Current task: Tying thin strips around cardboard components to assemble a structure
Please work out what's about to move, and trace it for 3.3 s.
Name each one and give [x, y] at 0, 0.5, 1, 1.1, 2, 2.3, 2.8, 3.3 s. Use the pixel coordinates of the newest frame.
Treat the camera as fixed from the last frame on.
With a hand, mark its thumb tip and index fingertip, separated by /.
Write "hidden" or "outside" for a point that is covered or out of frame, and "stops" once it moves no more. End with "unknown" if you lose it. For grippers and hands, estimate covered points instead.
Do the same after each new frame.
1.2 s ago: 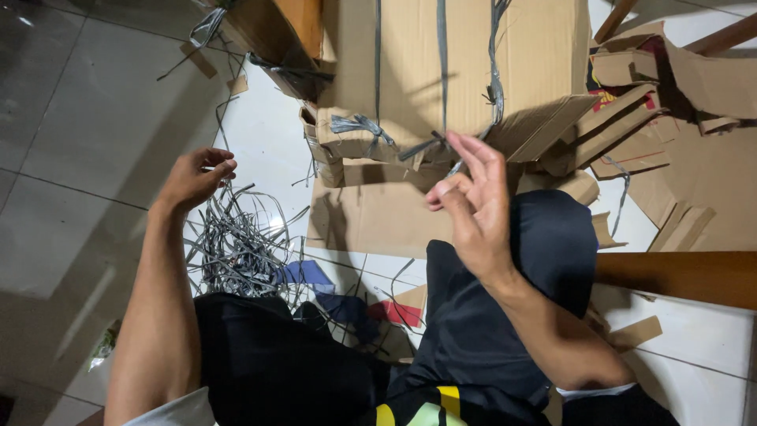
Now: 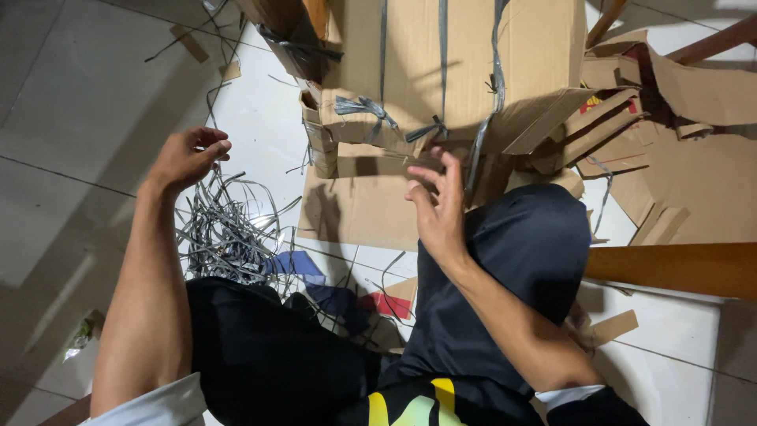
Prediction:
cardboard structure tied with grey strips: [438, 69] [438, 69] [438, 69] [438, 69] [438, 69] [438, 69] [444, 27] [445, 44]
left hand: [230, 146]/[226, 139] [228, 148]/[224, 140] [227, 147]/[224, 137] [225, 147]/[223, 137] [242, 143]/[237, 128] [266, 96]/[249, 70] outside outside
right hand: [414, 186]/[436, 151] [410, 187]/[433, 158] [410, 184]/[437, 154] [407, 184]/[435, 153] [420, 233]/[406, 216] [624, 41]/[622, 33] [548, 18]/outside outside/[548, 7]

